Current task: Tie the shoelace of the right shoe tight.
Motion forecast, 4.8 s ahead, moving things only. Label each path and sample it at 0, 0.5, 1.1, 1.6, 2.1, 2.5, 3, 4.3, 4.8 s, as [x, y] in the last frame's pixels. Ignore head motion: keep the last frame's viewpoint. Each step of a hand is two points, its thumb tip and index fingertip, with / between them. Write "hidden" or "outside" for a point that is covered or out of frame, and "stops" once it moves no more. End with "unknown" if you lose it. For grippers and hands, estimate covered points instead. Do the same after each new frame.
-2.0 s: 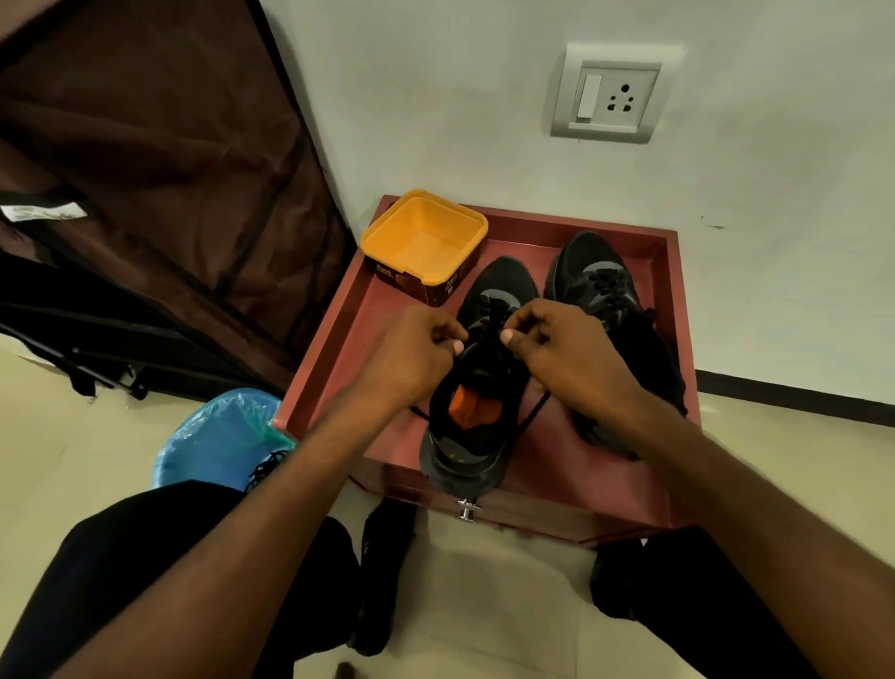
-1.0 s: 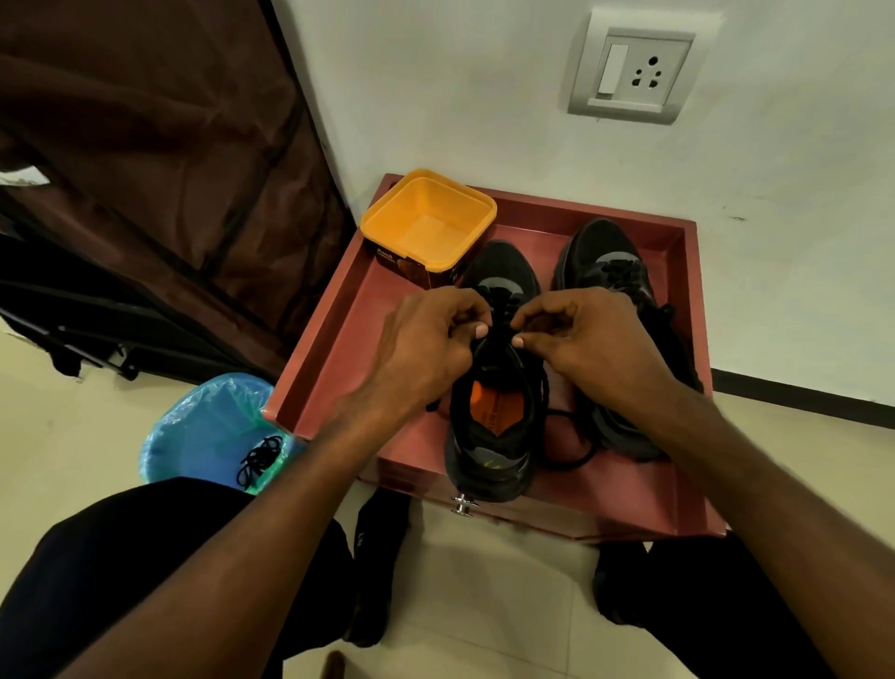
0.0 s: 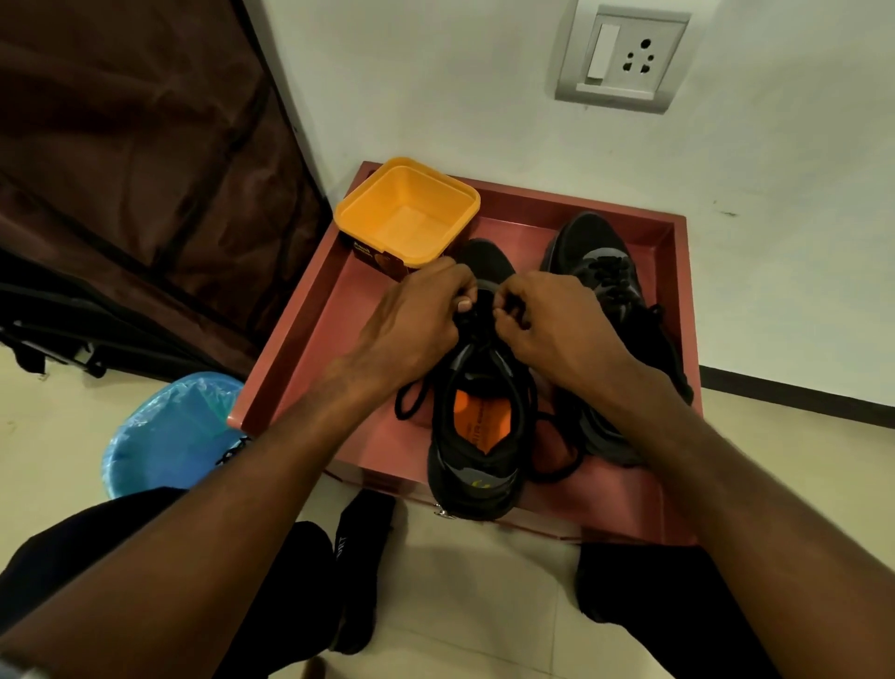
left hand: [452, 303]/[464, 305] [452, 306]/[461, 296] [453, 307]/[465, 312] [457, 313]/[469, 308] [455, 305]/[466, 304] [459, 323]/[472, 309] stops
right hand: [497, 310]/[495, 310] [513, 312]/[507, 303] [499, 325]/[505, 327] [498, 327]/[494, 314] [504, 311]/[504, 311] [500, 331]/[488, 314] [498, 325]/[495, 320] [521, 321]/[513, 304] [498, 332]/[493, 326]

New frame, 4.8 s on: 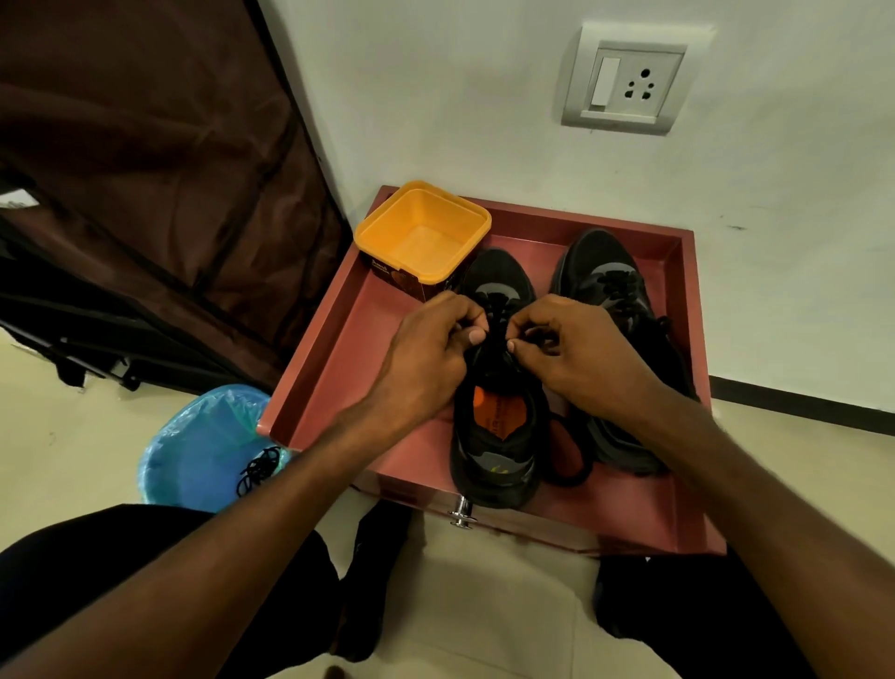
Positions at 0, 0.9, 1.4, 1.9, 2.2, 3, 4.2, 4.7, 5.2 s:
left hand: [469, 332]/[483, 333] [470, 334]/[480, 330] [475, 348]/[473, 338] [430, 345]/[430, 342] [461, 335]/[452, 352] [450, 335]/[432, 363] [539, 362]/[513, 316] [535, 357]/[517, 317] [538, 217]/[551, 237]
right hand: [510, 344]/[506, 338] [513, 336]/[507, 335] [518, 359]/[515, 345] [559, 348]/[550, 343] [534, 345]/[532, 357] [553, 331]/[565, 366] [549, 203]/[518, 242] [565, 194]/[534, 234] [613, 59]/[549, 115]

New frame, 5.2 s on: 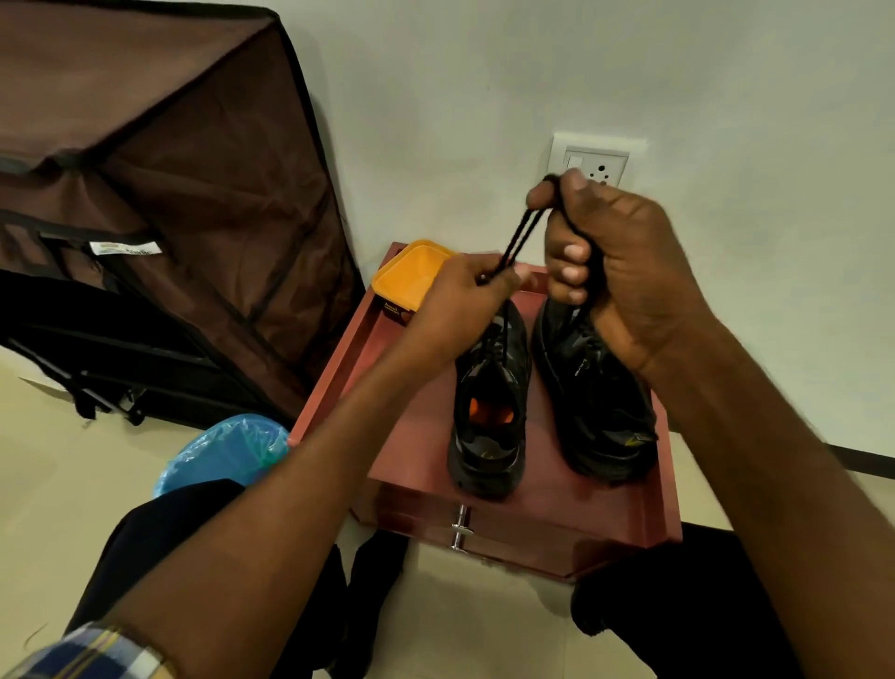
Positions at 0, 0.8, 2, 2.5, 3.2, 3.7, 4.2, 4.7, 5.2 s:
black sneaker with orange insole: [491, 391] [486, 414] [496, 404] [490, 402] [490, 401] [489, 398] [489, 398] [494, 397] [509, 406]
left hand: [525, 269]/[535, 284] [488, 269]/[515, 264] [463, 406]/[452, 348] [437, 403]/[442, 410] [448, 426]/[437, 431] [493, 411]/[493, 412] [467, 367]/[467, 370] [479, 405]/[469, 399] [482, 398]/[468, 380]
right hand: [569, 180]/[532, 208] [505, 289]/[481, 281] [499, 400]/[489, 395] [478, 398]/[479, 385] [510, 360]/[512, 347] [536, 401]/[492, 392] [494, 401]/[486, 399] [494, 409]/[500, 409] [606, 386]/[606, 342]

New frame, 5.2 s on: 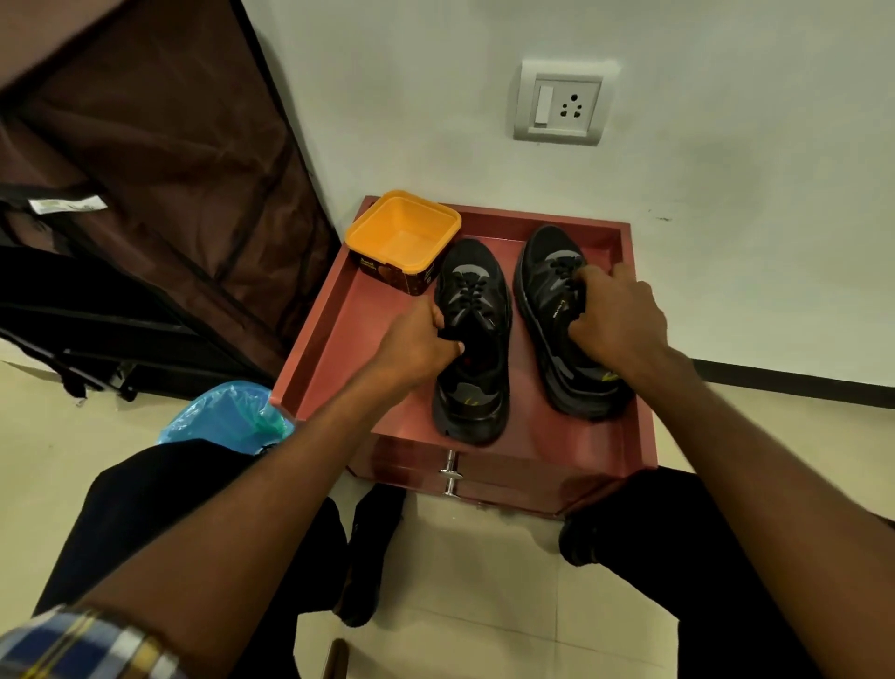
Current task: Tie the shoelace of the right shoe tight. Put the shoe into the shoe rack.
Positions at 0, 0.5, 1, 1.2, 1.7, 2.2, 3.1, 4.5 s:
black sneaker with orange insole: [473, 340] [507, 339] [497, 387] [497, 387] [502, 369] [560, 339] [412, 99] hidden
black sneaker with orange insole: [568, 322] [587, 308] [456, 241] [376, 312] [419, 369] [450, 333] [367, 164] hidden
left hand: [459, 345]/[444, 328] [486, 289]/[477, 276] [437, 282]/[427, 242] [369, 347]/[365, 299] [400, 403]/[392, 361] [412, 363]/[420, 318] [344, 218]/[328, 160] unknown
right hand: [581, 325]/[582, 281] [617, 279]/[602, 256] [460, 224]/[457, 187] [480, 246]/[483, 236] [529, 363]/[517, 357] [573, 361]/[554, 347] [470, 225]/[490, 166] outside

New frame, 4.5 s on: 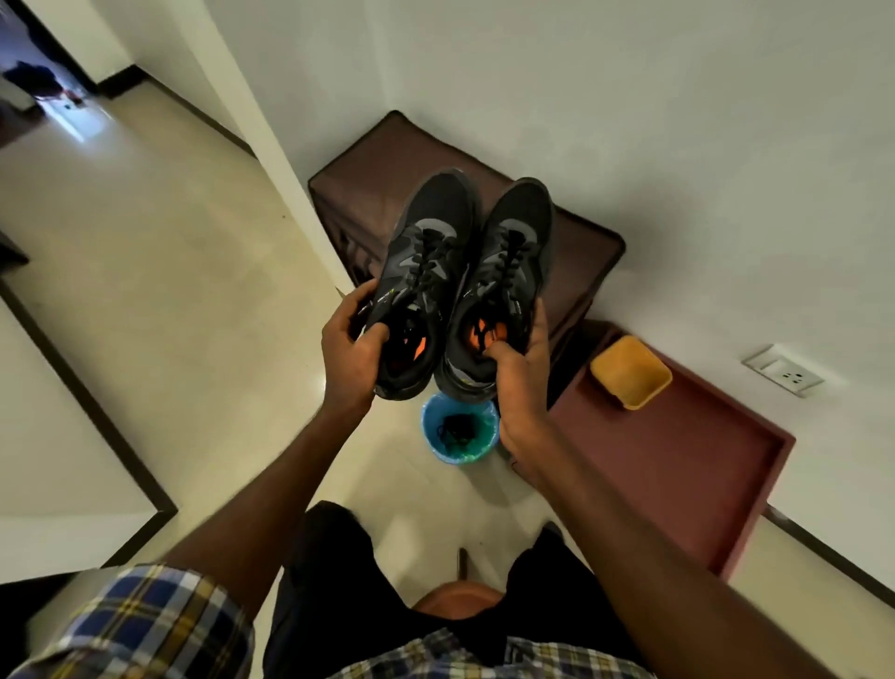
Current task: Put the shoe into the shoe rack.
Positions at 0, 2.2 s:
black sneaker with orange insole: [499, 288] [449, 352]
black sneaker with orange insole: [421, 284] [441, 335]
left hand: [384, 337]/[384, 289] [436, 301]/[439, 298]
right hand: [486, 347]/[530, 298] [497, 348]/[498, 350]

